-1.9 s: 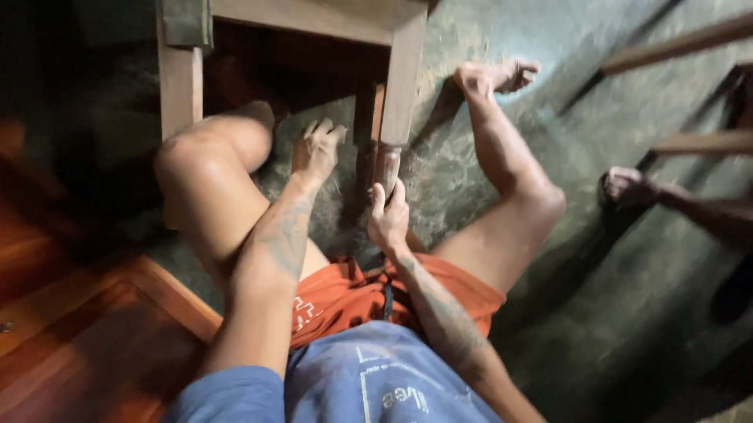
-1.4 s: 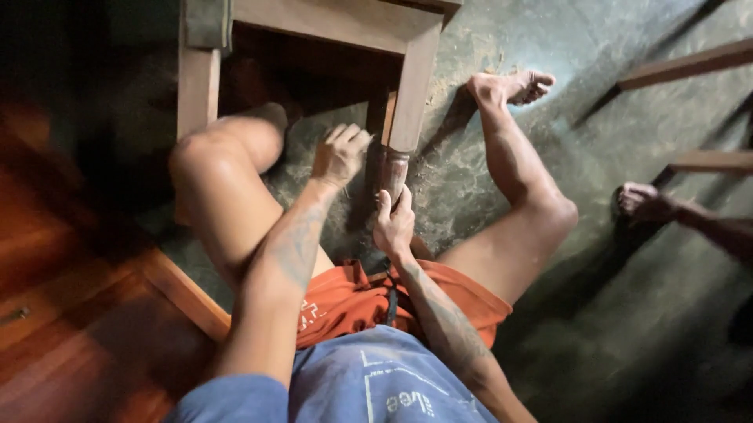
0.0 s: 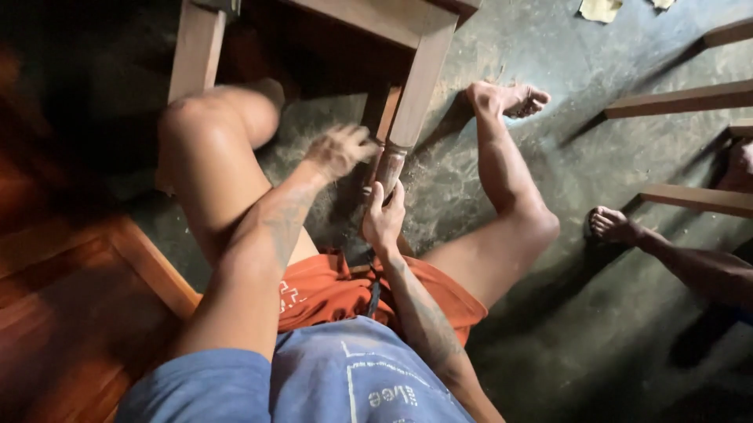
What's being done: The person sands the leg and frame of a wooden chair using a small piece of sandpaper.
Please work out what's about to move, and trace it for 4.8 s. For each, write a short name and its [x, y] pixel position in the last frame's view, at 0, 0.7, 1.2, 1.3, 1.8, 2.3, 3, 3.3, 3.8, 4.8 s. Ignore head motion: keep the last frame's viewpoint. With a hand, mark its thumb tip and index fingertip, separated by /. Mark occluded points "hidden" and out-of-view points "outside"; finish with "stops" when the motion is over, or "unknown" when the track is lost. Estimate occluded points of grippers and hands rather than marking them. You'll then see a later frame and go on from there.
small folded piece of sandpaper: [374, 145] [392, 153] [392, 153] [393, 153] [397, 154] [396, 150] [395, 150] [385, 147] [401, 153] hidden
left hand: [369, 151]/[367, 152] [388, 153]/[380, 154] [387, 155]/[380, 159] [354, 152]/[356, 149] [395, 162]/[385, 160] [386, 146]/[383, 154] [390, 141]/[375, 149] [387, 139]/[376, 143] [401, 145]/[392, 150] [433, 158]/[431, 156]
right hand: [378, 183]/[392, 175] [378, 185]/[392, 176] [376, 183]/[390, 175] [378, 183]/[394, 175] [377, 185]/[392, 177] [376, 185]/[391, 175] [377, 186]/[393, 176] [377, 186]/[393, 175] [399, 178]/[413, 167] [374, 177]/[385, 166]

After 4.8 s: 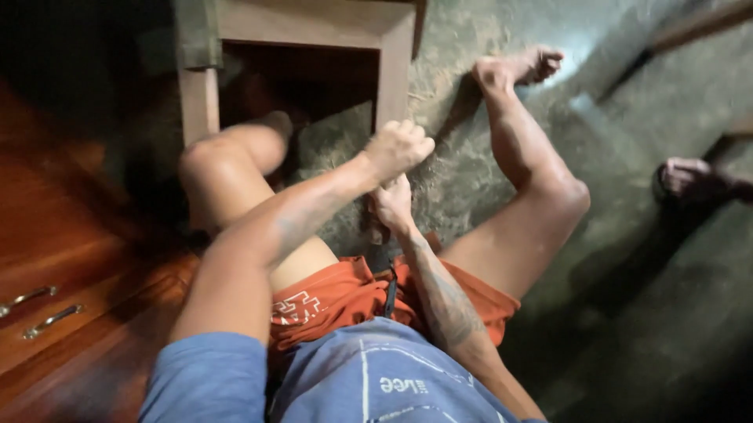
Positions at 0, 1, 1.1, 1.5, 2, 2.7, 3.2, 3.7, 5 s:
left hand: [424, 148]/[421, 147] [417, 144]/[413, 144] [414, 145]/[410, 147] [416, 144]/[410, 146] [425, 143]/[418, 143] [393, 149]/[396, 151] [387, 142]/[385, 143] [418, 137]/[416, 135] [418, 132]/[413, 127]

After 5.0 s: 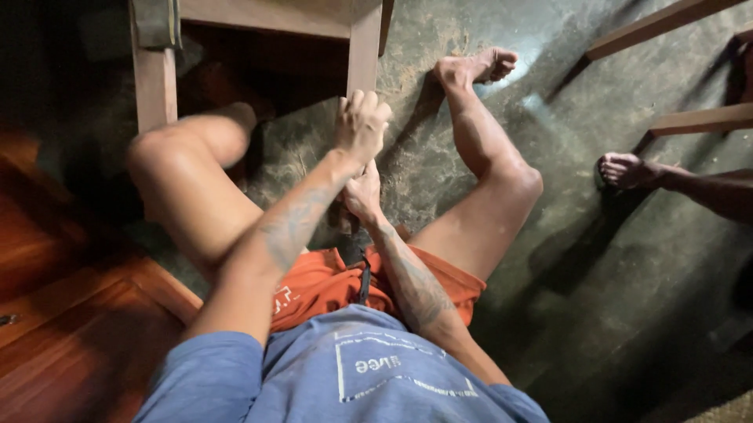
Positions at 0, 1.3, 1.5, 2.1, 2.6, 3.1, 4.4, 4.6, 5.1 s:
small folded piece of sandpaper: hidden hidden hidden hidden [328, 100] [310, 131] [369, 155] [389, 144] [367, 131]
left hand: [383, 124]/[379, 120] [375, 130]/[370, 124] [381, 127]/[377, 116] [374, 132]/[368, 136] [334, 96]/[325, 106] [317, 119]/[318, 130] [354, 150]/[360, 162] [357, 151]/[338, 145] [364, 172]/[340, 148]
right hand: [335, 173]/[349, 161] [341, 167]/[350, 160] [338, 166]/[349, 160] [340, 166]/[351, 155] [338, 167]/[350, 155] [331, 165]/[348, 152] [362, 157]/[362, 157] [382, 148]/[388, 137] [357, 129]/[363, 129]

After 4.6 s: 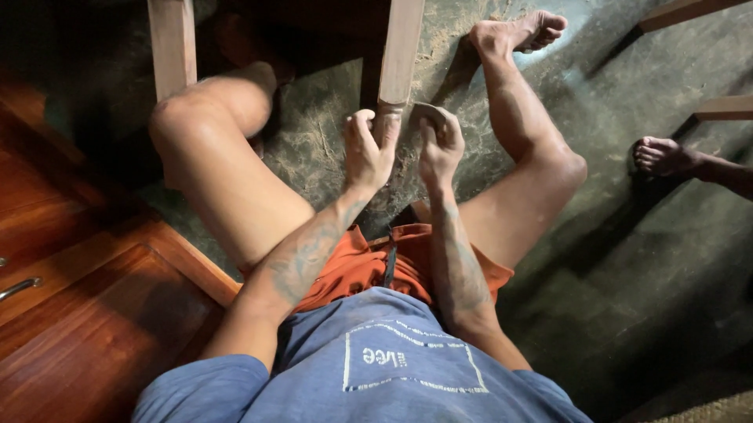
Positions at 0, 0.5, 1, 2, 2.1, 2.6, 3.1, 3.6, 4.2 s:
small folded piece of sandpaper: [431, 116] [406, 101] [411, 99] [411, 119] [413, 116] [406, 109] [405, 111] [403, 109] [433, 108]
left hand: [395, 123]/[374, 115] [399, 145]/[373, 118] stops
right hand: [422, 120]/[430, 108] [395, 98]/[402, 97] [399, 94]/[409, 98] [411, 123]/[404, 112] [413, 119]/[406, 108] [411, 112]/[404, 105] [407, 113]/[408, 112] [400, 105]/[408, 109] [428, 111]/[436, 115]

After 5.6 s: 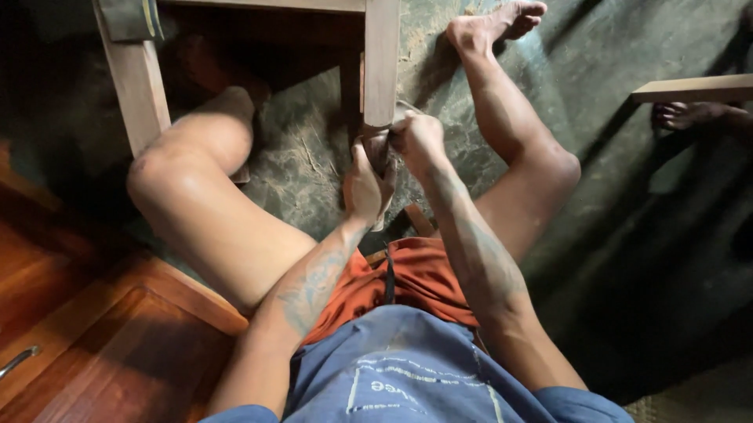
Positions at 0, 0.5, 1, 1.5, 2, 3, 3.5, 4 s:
right hand: [398, 120]/[398, 126] [404, 135]/[403, 142] [408, 124]/[403, 126] [391, 117]/[385, 122] [398, 126]/[395, 127] [399, 124]/[390, 125] [396, 122]/[387, 126] [408, 124]/[401, 125]

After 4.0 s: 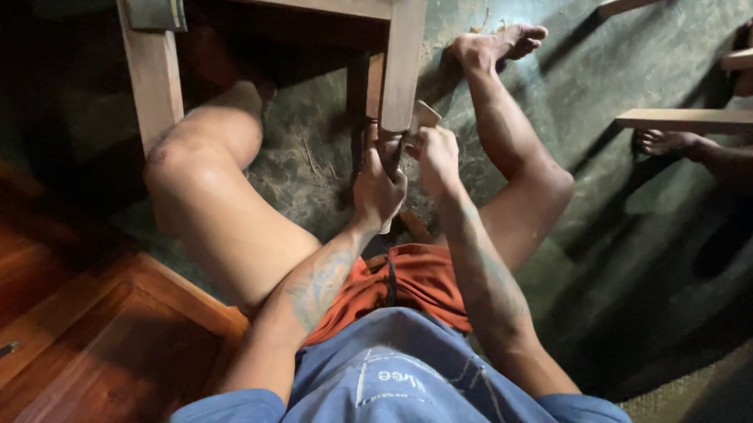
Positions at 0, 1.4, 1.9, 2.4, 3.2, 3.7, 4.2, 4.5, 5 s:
small folded piece of sandpaper: [425, 116] [422, 118] [424, 121] [419, 116] [430, 148] [398, 198] [366, 137] hidden hidden
left hand: [398, 171]/[380, 145] [398, 169]/[374, 127] [401, 162]/[379, 138] [393, 168]/[377, 155] [394, 172]/[369, 140] [404, 200]/[405, 196] [363, 146]/[368, 142] [369, 146]/[374, 144] [361, 148]/[371, 146]
right hand: [419, 133]/[411, 133] [407, 135]/[413, 106] [411, 143]/[412, 125] [410, 135]/[409, 127] [427, 162]/[427, 150] [399, 208]/[396, 197] [349, 175]/[383, 148] [354, 173]/[384, 152] [355, 172]/[386, 146]

